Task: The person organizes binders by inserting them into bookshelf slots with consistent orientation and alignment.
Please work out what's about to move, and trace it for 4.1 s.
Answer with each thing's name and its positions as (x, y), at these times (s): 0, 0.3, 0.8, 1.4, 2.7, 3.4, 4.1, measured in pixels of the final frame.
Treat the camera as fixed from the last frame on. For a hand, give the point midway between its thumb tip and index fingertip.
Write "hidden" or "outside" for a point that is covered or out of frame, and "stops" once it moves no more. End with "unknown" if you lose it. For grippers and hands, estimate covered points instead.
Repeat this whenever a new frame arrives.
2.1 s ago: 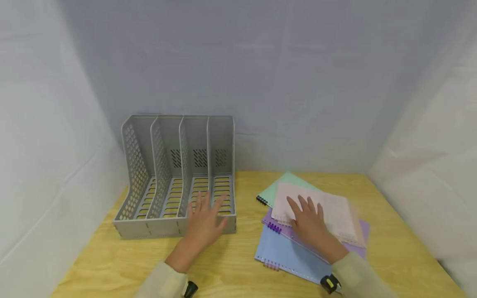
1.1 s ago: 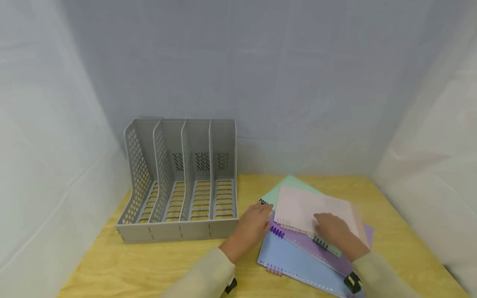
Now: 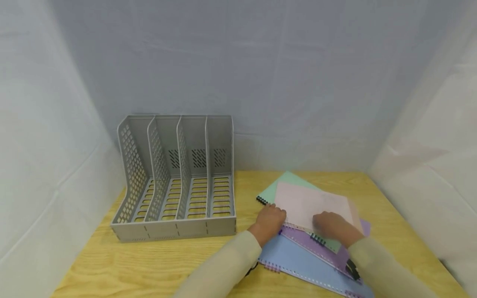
pale pink binder notebook: (313, 209) (313, 209) (312, 208) (312, 207) (303, 199) (288, 189) (272, 180)
left hand: (271, 218) (271, 220) (271, 219) (272, 216) (270, 199) (265, 190) (214, 185)
right hand: (309, 228) (310, 228) (307, 227) (308, 224) (308, 205) (299, 202) (287, 198)

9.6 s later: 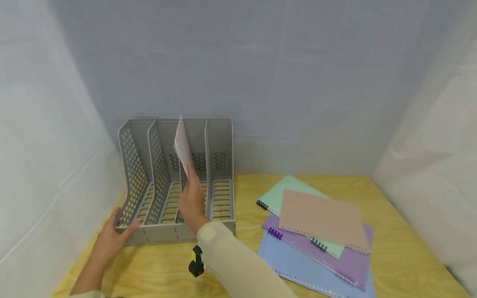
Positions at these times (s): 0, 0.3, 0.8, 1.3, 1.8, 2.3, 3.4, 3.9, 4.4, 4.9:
pale pink binder notebook: (183, 151) (183, 157) (181, 158) (183, 159) (185, 164) (185, 170) stops
right hand: (185, 170) (183, 176) (180, 178) (180, 180) (187, 185) (210, 209) (287, 225) (307, 222) (309, 232) (306, 230)

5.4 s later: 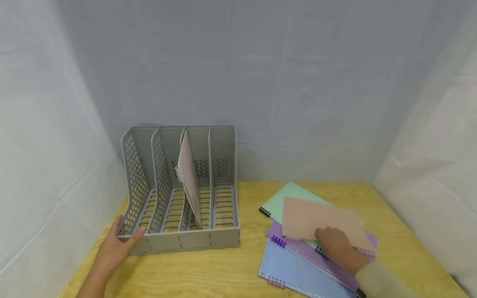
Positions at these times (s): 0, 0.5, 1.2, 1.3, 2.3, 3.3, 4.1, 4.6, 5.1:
peach binder notebook: (324, 223) (325, 223) (325, 221) (325, 221) (290, 197) (272, 187) (250, 176) (220, 169) (206, 161)
right hand: (311, 237) (310, 232) (311, 229) (311, 228) (305, 204) (285, 205) (258, 199) (229, 197) (208, 191)

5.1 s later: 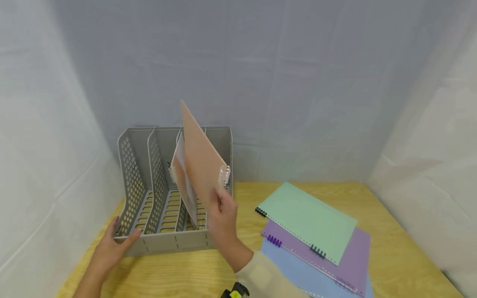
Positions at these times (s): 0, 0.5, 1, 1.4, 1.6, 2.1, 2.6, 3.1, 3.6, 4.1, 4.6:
peach binder notebook: (202, 161) (191, 154) (181, 146) (178, 144) (179, 145) (182, 153) (186, 161) (186, 165) (185, 165) (185, 167) (186, 170)
right hand: (204, 191) (189, 177) (182, 166) (180, 164) (181, 165) (184, 171) (187, 174) (190, 179) (187, 182) (188, 187) (194, 193)

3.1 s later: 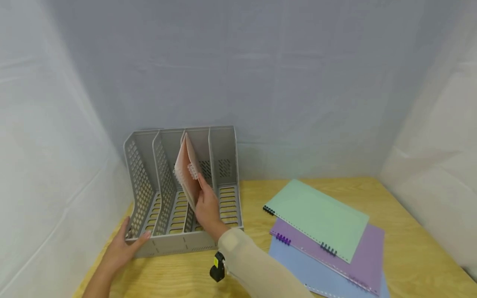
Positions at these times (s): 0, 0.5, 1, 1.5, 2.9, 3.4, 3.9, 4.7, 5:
peach binder notebook: (192, 166) (191, 166) (191, 168) (192, 171) (194, 176) stops
right hand: (195, 180) (193, 183) (194, 188) (200, 194) (248, 228) (270, 235) (285, 227) (290, 227) (290, 227)

